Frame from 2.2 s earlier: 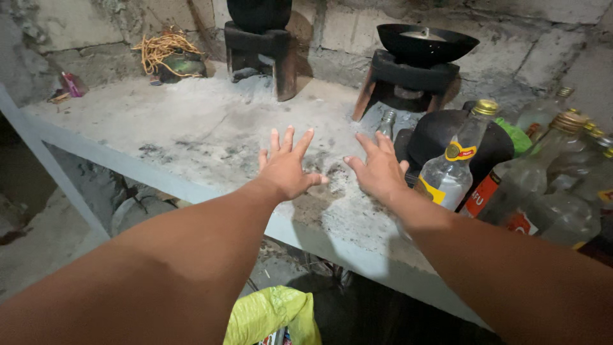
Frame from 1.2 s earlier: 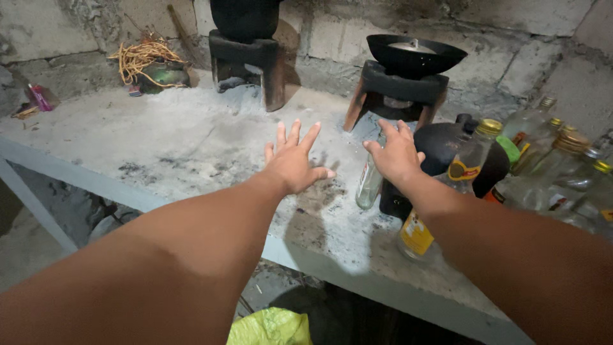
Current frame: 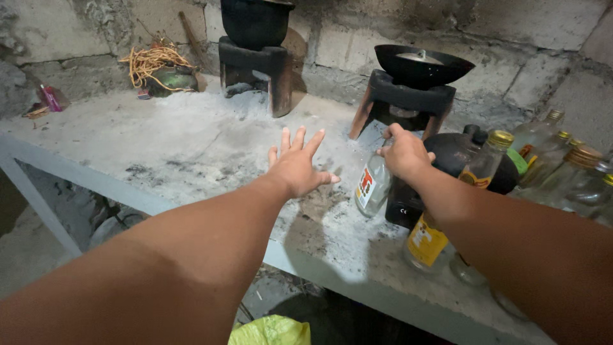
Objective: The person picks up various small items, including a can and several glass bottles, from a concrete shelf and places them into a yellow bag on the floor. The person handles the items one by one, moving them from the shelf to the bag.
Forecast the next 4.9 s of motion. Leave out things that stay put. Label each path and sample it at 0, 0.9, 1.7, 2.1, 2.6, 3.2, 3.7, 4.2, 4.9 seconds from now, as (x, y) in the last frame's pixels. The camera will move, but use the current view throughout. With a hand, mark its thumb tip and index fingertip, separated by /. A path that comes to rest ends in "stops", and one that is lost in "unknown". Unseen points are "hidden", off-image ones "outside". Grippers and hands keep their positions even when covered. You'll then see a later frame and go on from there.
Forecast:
small clear glass bottle with red and white label: (374, 182) (362, 212) (362, 270) (349, 317) outside outside outside outside outside
left hand: (337, 183)/(322, 130) (332, 203)/(314, 147) (328, 216)/(306, 149) (321, 234)/(296, 163) (310, 249)/(287, 176) (292, 284)/(268, 211) (285, 307)/(259, 232) outside/(253, 259) unknown
right hand: (378, 152)/(386, 137) (370, 178)/(376, 155) (355, 181)/(363, 154) (343, 191)/(350, 164) (331, 212)/(340, 186) (313, 257)/(324, 228) (301, 294)/(315, 259) (298, 324)/(311, 288) outside/(308, 320)

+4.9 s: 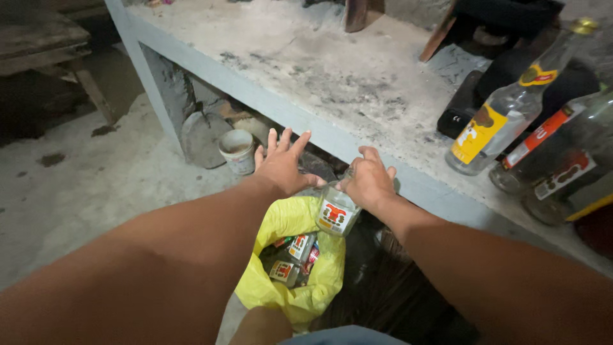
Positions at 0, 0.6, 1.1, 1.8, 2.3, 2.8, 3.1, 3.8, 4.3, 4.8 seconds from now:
small clear glass bottle with red and white label: (338, 210) (322, 224) (312, 232) (310, 239) (314, 245) (320, 252) (318, 266) stops
right hand: (339, 189)/(352, 174) (322, 209)/(332, 191) (313, 219)/(321, 203) (311, 228)/(316, 215) (318, 234)/(324, 228) (323, 245)/(331, 245) (318, 243)/(325, 237) (319, 215)/(326, 188) (324, 176)/(336, 142) (344, 156)/(360, 119)

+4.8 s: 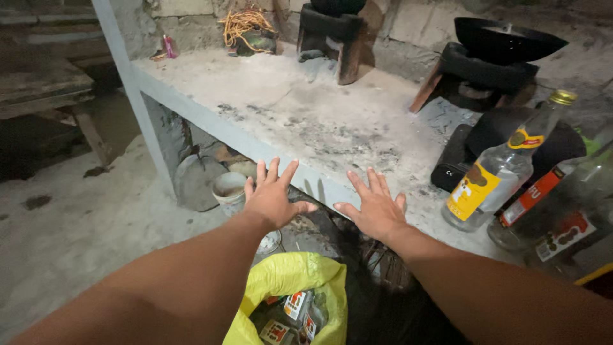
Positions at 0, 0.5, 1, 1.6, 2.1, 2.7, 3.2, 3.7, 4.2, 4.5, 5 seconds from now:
left hand: (313, 211)/(295, 161) (330, 202)/(314, 151) (344, 198)/(329, 147) (361, 196)/(346, 141) (386, 188)/(373, 130) (415, 189)/(404, 128) (423, 186)/(414, 128) (442, 184)/(432, 123) (461, 181)/(455, 119) (466, 181)/(462, 121) (471, 173)/(468, 111)
right hand: (337, 209)/(351, 173) (350, 192)/(368, 156) (362, 185)/(381, 151) (380, 182)/(401, 147) (408, 172)/(433, 138) (445, 167)/(475, 135) (458, 164)/(490, 134) (474, 161)/(508, 132) (505, 151)/(553, 126) (517, 144)/(567, 121) (520, 133)/(574, 109)

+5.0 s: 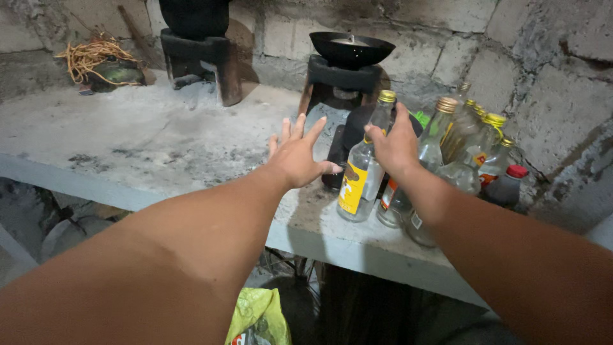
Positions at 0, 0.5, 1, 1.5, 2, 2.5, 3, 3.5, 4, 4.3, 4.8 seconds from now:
tall glass bottle with yellow label and gold cap: (364, 168) (361, 165) (358, 166) (352, 167) (344, 167) (338, 170) (333, 173) (321, 181) (280, 198) (256, 224) (245, 264)
left hand: (339, 173)/(323, 117) (331, 160)/(318, 103) (321, 163)/(306, 106) (318, 165)/(302, 108) (317, 172)/(299, 115) (315, 169)/(299, 110) (311, 167)/(294, 106) (302, 168)/(283, 106) (284, 180)/(261, 116) (266, 195)/(242, 130) (244, 227)/(219, 163)
right hand: (369, 128)/(401, 101) (362, 127)/(387, 116) (366, 113)/(387, 88) (366, 111)/(379, 92) (358, 113)/(371, 92) (349, 114)/(359, 95) (341, 116)/(340, 98) (329, 105)/(328, 88) (296, 101)/(295, 81) (273, 122)/(268, 102) (255, 170)/(251, 149)

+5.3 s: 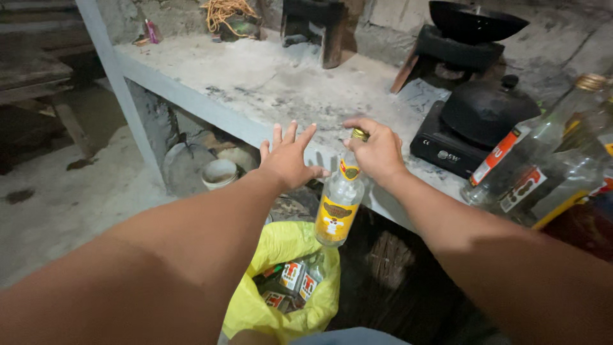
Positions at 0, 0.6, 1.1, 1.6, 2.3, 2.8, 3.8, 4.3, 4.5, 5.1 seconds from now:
tall glass bottle with yellow label and gold cap: (342, 195) (330, 217) (323, 234) (310, 253) (292, 258) (285, 262) (274, 271) (282, 292) stops
left hand: (325, 178)/(313, 126) (316, 191)/(301, 143) (304, 213)/(290, 161) (292, 226)/(278, 177) (273, 242)/(259, 194) (271, 247)/(260, 204) (267, 261)/(261, 221) (269, 258)/(261, 218) (272, 252)/(263, 210) (277, 223)/(269, 172)
right hand: (347, 143)/(347, 125) (333, 175)/(332, 160) (324, 204)/(324, 193) (311, 229)/(309, 217) (295, 241)/(297, 229) (287, 244)/(291, 233) (283, 264)/(280, 255) (285, 254)/(282, 246) (288, 251)/(286, 238) (304, 221)/(304, 200)

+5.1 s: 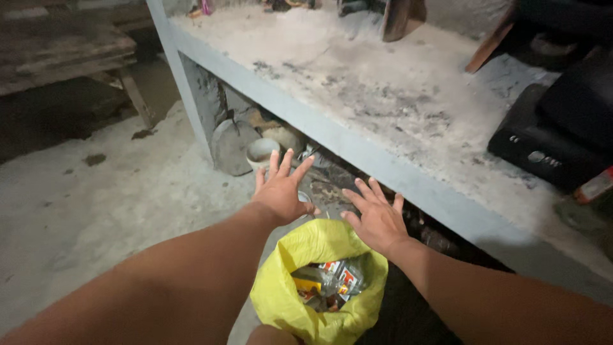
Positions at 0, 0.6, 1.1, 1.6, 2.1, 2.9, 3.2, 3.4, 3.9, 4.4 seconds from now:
left hand: (315, 216)/(310, 158) (330, 198)/(324, 136) (353, 189)/(348, 123) (390, 191)/(393, 122) (439, 189)/(448, 116) (521, 178)/(543, 93) (543, 171)/(571, 84) (560, 171)/(589, 81) outside outside
right hand: (345, 216)/(346, 193) (359, 188)/(363, 163) (382, 175)/(385, 149) (420, 166)/(428, 139) (481, 164)/(494, 136) (583, 157)/(612, 125) outside outside outside outside

